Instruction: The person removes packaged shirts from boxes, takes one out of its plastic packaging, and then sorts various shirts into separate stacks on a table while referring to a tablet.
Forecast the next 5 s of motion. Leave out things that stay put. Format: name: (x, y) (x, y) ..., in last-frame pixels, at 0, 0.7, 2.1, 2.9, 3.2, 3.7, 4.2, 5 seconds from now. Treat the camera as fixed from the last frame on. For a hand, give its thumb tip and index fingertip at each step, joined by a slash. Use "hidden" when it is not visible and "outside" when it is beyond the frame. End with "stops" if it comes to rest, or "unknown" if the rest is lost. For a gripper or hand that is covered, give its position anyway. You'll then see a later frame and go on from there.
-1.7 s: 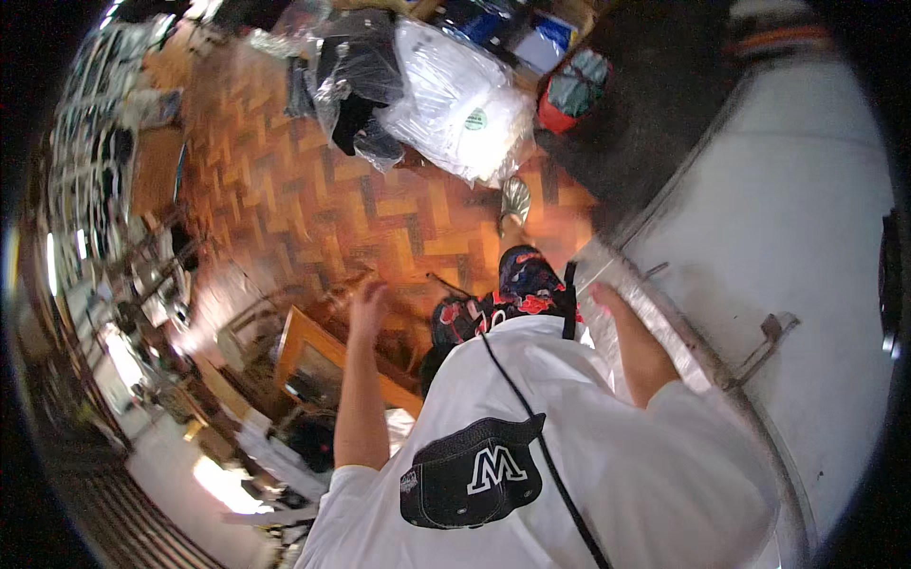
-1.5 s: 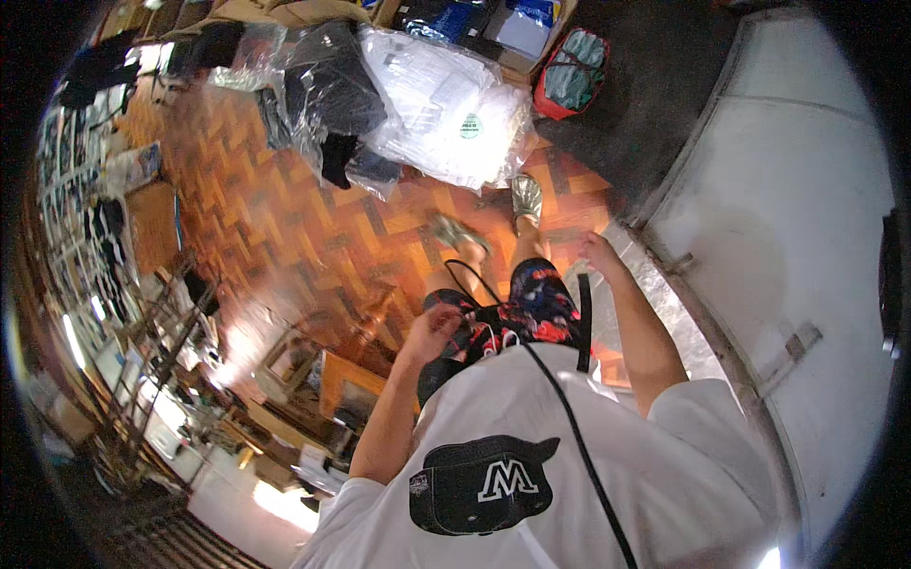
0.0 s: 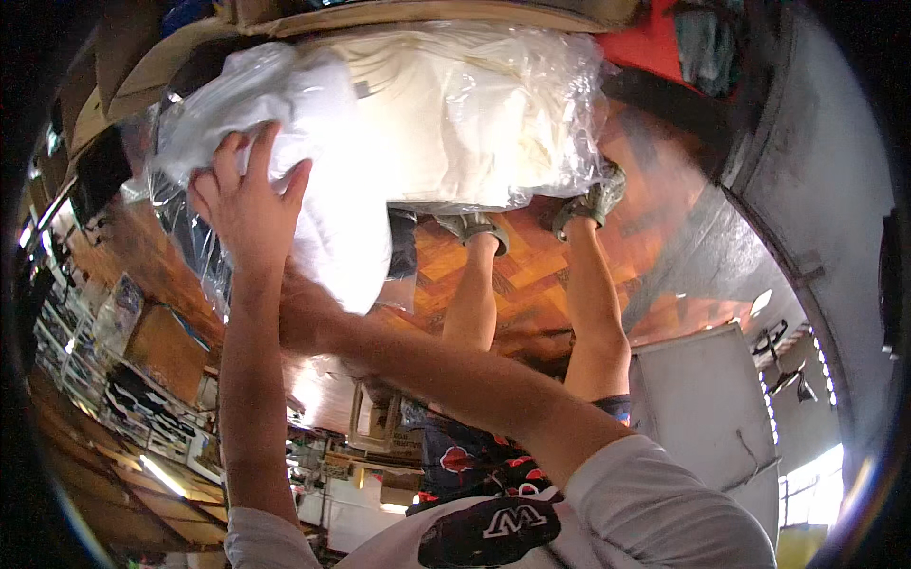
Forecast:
plastic bag of white shirts: (296, 171) (249, 205) (255, 192) stops
plastic bag of folded cream shirts: (470, 117) (420, 119) (448, 127) (428, 133) (438, 141) (432, 144) (436, 136) (438, 136)
left hand: (301, 161)/(272, 127) (199, 246)/(175, 232) (495, 176)/(474, 153) (395, 154)/(372, 134) (401, 158)/(382, 137) (399, 166)/(385, 147) (395, 172)/(384, 154) (419, 163)/(416, 162)
right hand: (262, 330)/(241, 300) (470, 110)/(479, 100) (548, 161)/(555, 157) (503, 162)/(498, 138) (427, 149)/(431, 125) (423, 165)/(424, 164) (424, 172)/(424, 173) (424, 161)/(429, 150)

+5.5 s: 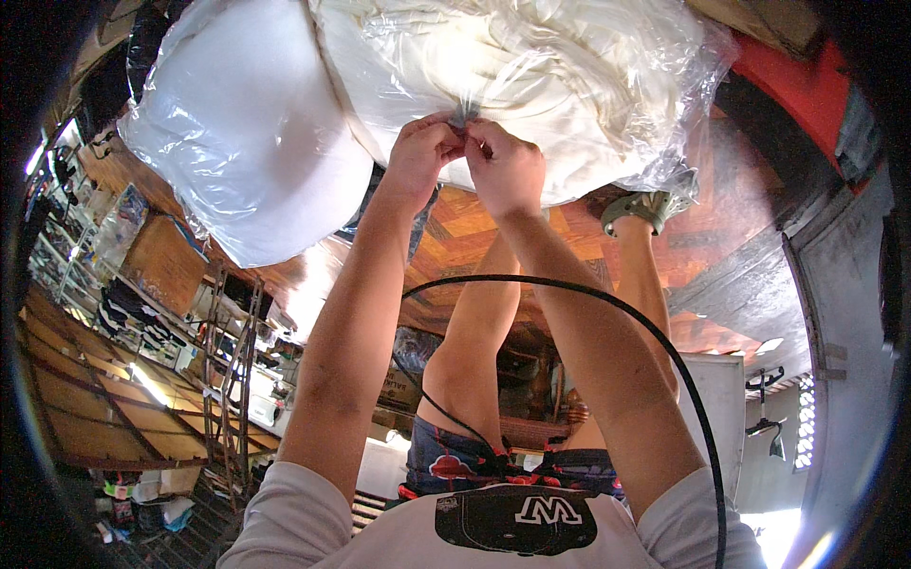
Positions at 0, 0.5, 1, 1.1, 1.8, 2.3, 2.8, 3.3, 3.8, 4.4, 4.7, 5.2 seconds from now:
plastic bag of folded cream shirts: (505, 92) (518, 86) (524, 42) (470, 39) (601, 108) stops
plastic bag of cream shirts: hidden hidden (660, 95) (660, 95) (663, 94) (624, 91) (618, 96) (675, 147) (728, 372) (697, 536) (599, 208) (634, 261)
left hand: (449, 127)/(467, 127) (454, 123)/(467, 123) (523, 115)/(494, 92) (624, 136)/(614, 92) (562, 148)/(549, 116) (557, 82)/(540, 75) (503, 35)/(511, 52) (512, 109)/(512, 103) (527, 363)/(539, 328) (456, 406)/(467, 356) (396, 219)/(391, 197) (420, 302)/(398, 264)
right hand: (473, 139)/(473, 130) (509, 140)/(502, 124) (522, 188)/(523, 174) (446, 245)/(442, 216) (577, 146)/(574, 144) (642, 104)/(635, 96) (671, 183)/(678, 174) (631, 416)/(651, 401) outside/(557, 568) outside (503, 410)/(502, 386) (391, 418)/(409, 406)

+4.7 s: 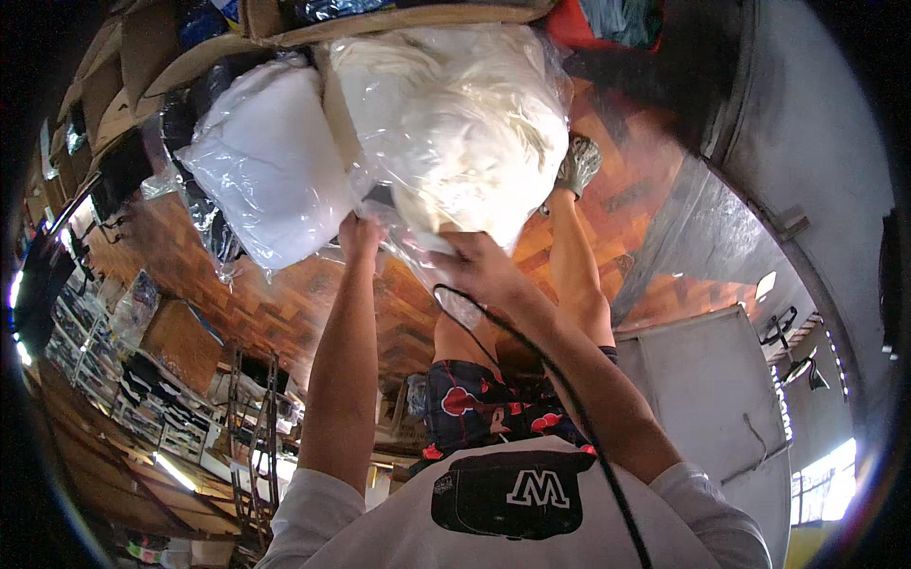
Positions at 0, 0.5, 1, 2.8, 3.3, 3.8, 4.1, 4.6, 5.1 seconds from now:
plastic bag of cream shirts: (470, 149) (489, 163) (477, 154) (411, 130) (277, 124) (321, 118) stops
clear plastic shirt bag with green sticker: hidden hidden hidden hidden hidden (504, 128) (557, 145) (587, 138) (586, 135)
cream T-shirt: hidden hidden hidden hidden hidden hidden hidden (574, 123) (561, 107)
left hand: (370, 213)/(366, 203) (386, 240)/(372, 230) (449, 198)/(471, 209) (323, 230)/(326, 215) (197, 267)/(190, 251) (259, 306)/(263, 292) (514, 312)/(492, 250) (582, 224)/(582, 205) (594, 217)/(598, 196)
right hand: (433, 260)/(434, 255) (370, 306)/(383, 301) (509, 218)/(515, 213) (424, 194)/(438, 180) (548, 83)/(562, 79) (518, 146)/(519, 161) (580, 191)/(576, 213) (645, 201)/(628, 187) (588, 117)/(590, 102)

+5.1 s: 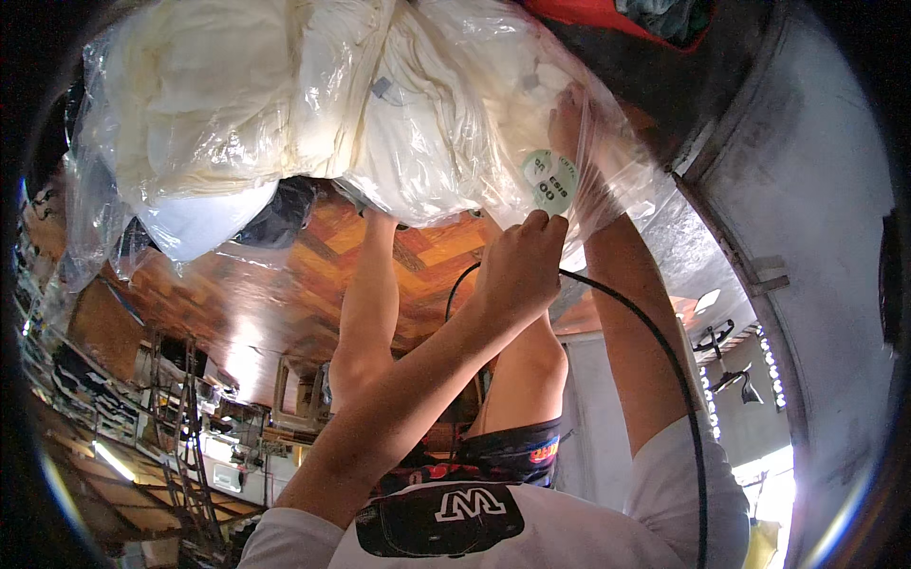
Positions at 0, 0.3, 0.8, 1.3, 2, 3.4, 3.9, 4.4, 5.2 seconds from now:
clear plastic shirt bag with green sticker: (548, 135) (560, 132) (540, 348) hidden hidden hidden hidden (45, 205) hidden
cream T-shirt: (520, 92) (546, 109) (572, 281) hidden hidden hidden hidden (92, 246) hidden
left hand: (543, 257)/(553, 228) (542, 265)/(572, 236) (490, 501)/(532, 486) unknown
right hand: (553, 110)/(558, 91) (560, 190)/(564, 179) (565, 530)/(600, 503) unknown

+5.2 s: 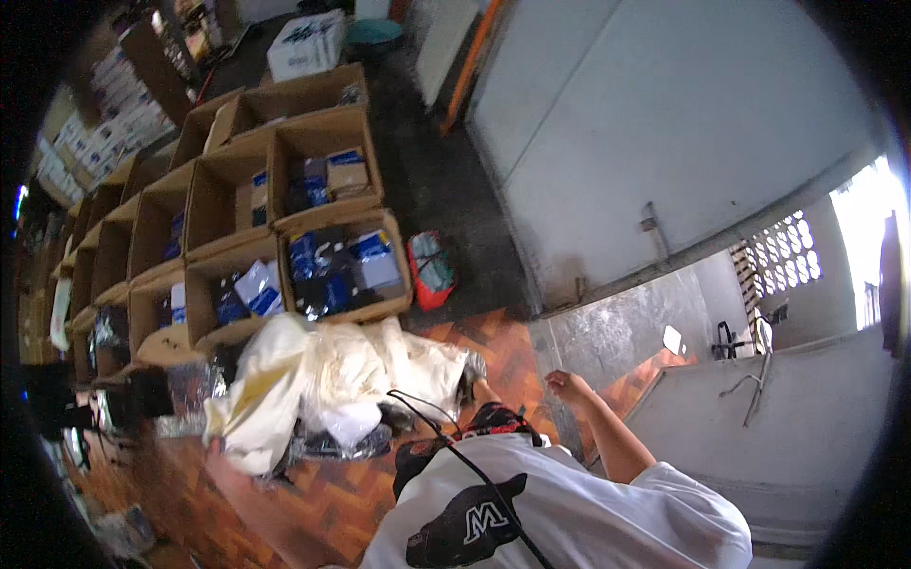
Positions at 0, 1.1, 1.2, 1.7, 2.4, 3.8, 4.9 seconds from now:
clear plastic shirt bag with green sticker: (282, 353) (278, 385) (274, 393) hidden hidden hidden hidden
cream T-shirt: (263, 405) (326, 421) (318, 426) (241, 377) (633, 317) (776, 278) (795, 289)
left hand: (215, 436)/(218, 426) (350, 483)/(342, 477) (341, 486)/(336, 479) (248, 458)/(247, 449) (646, 289)/(636, 276) (781, 285)/(781, 283) (789, 285)/(793, 286)
right hand: (549, 381)/(547, 377) (332, 376)/(344, 392) (308, 378)/(319, 388) (271, 259)/(277, 253) (666, 318)/(652, 309) (775, 296)/(782, 291) (797, 295)/(801, 294)

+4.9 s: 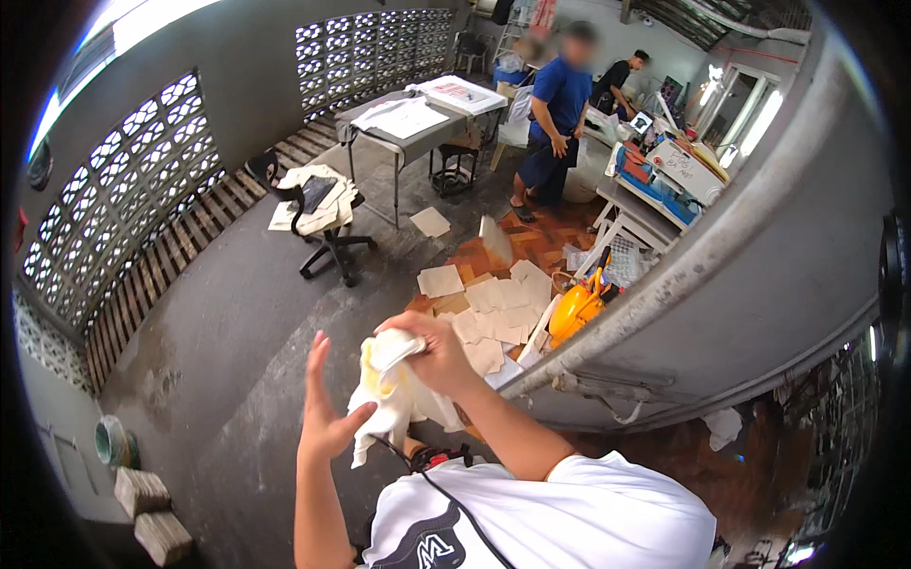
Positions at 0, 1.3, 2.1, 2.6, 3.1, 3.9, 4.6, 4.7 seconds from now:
cream T-shirt: (396, 387) (226, 226) (157, 190) (152, 146) (195, 121) (255, 85) (325, 30) (335, 25)
left hand: (378, 407)/(340, 351) (190, 217)/(190, 216) (136, 210)/(135, 206) (155, 141)/(155, 132) (188, 152)/(191, 153) (257, 70)/(256, 71) (320, 53)/(322, 53) (341, 42)/(342, 41)
right hand: (395, 350)/(384, 329) (264, 212)/(274, 193) (166, 166)/(168, 162) (153, 141)/(154, 137) (191, 92)/(193, 90) (273, 91)/(275, 93) (322, 5)/(325, 5) outside

